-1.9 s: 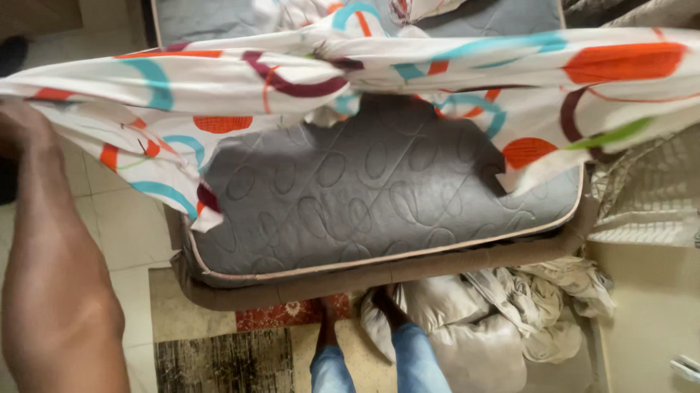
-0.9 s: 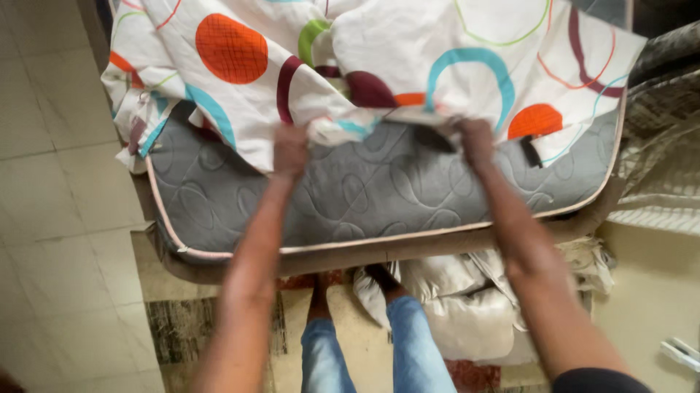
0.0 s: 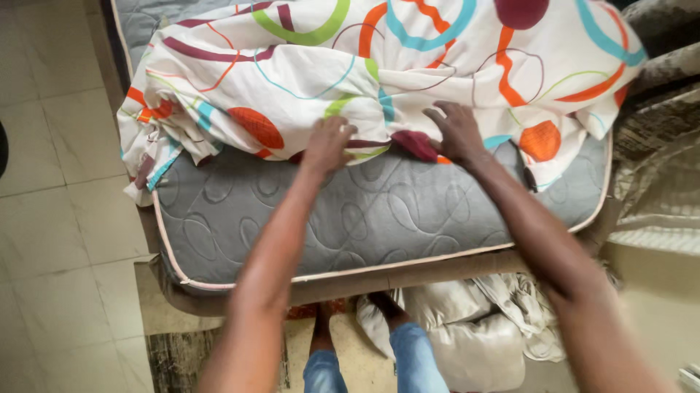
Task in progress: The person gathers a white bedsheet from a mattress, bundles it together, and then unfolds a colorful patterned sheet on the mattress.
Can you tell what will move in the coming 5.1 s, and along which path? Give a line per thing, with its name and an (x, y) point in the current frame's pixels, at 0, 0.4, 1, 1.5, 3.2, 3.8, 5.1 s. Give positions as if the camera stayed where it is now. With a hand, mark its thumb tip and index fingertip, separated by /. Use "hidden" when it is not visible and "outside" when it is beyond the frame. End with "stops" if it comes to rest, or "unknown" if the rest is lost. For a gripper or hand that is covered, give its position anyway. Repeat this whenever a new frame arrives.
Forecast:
white sheet with colorful circles: (372, 79) (354, 51) (350, 66) (365, 30) (396, 130) (355, 78) (338, 120)
left hand: (349, 155)/(352, 130) (319, 117)/(324, 109) (131, 77)/(129, 68) (335, 102)/(331, 83) (74, 187)/(79, 188) (320, 135)/(320, 115) (303, 187)/(309, 177)
right hand: (432, 138)/(427, 112) (408, 128)/(405, 109) (623, 32)/(619, 26) (437, 93)/(436, 80) (608, 183)/(611, 172) (412, 141)/(413, 127) (466, 164)/(468, 156)

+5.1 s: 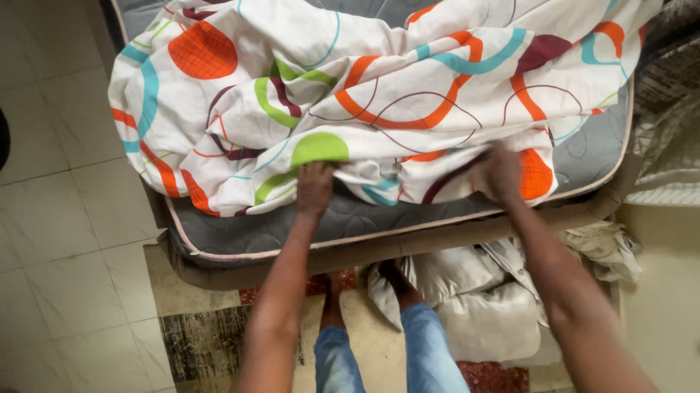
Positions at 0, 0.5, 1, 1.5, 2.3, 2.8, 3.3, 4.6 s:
white sheet with colorful circles: (361, 109) (342, 108) (322, 78) (327, 86) (352, 99) (393, 132) (412, 147) (424, 184)
left hand: (325, 173)/(331, 164) (253, 203)/(246, 198) (276, 147)/(278, 132) (215, 204)/(215, 195) (234, 226)/(230, 225) (207, 268)/(197, 267) (215, 282)/(211, 277) outside
right hand: (489, 156)/(491, 148) (538, 164)/(536, 153) (434, 100)/(438, 79) (512, 124)/(517, 109) (534, 167)/(527, 153) (641, 282)/(649, 266) outside (298, 361)/(303, 338)

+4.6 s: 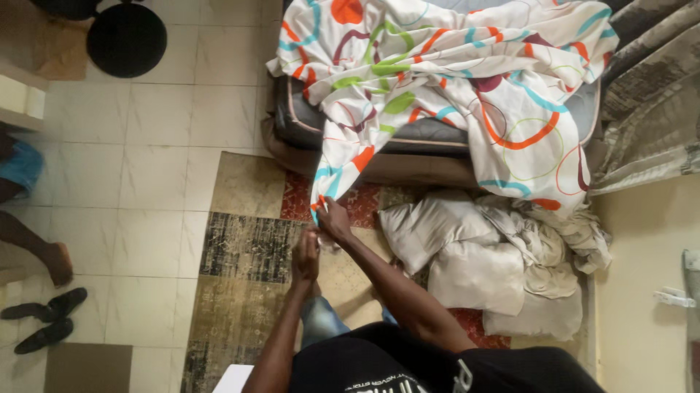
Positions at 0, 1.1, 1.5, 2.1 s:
white sheet with colorful circles: (437, 82) (362, 114) stops
left hand: (318, 237)/(323, 231) (187, 224)/(183, 224) (305, 182)/(315, 178) (396, 187)/(406, 185)
right hand: (319, 207)/(324, 198) (279, 252)/(282, 242) (370, 214)/(368, 211) (490, 248)/(486, 241)

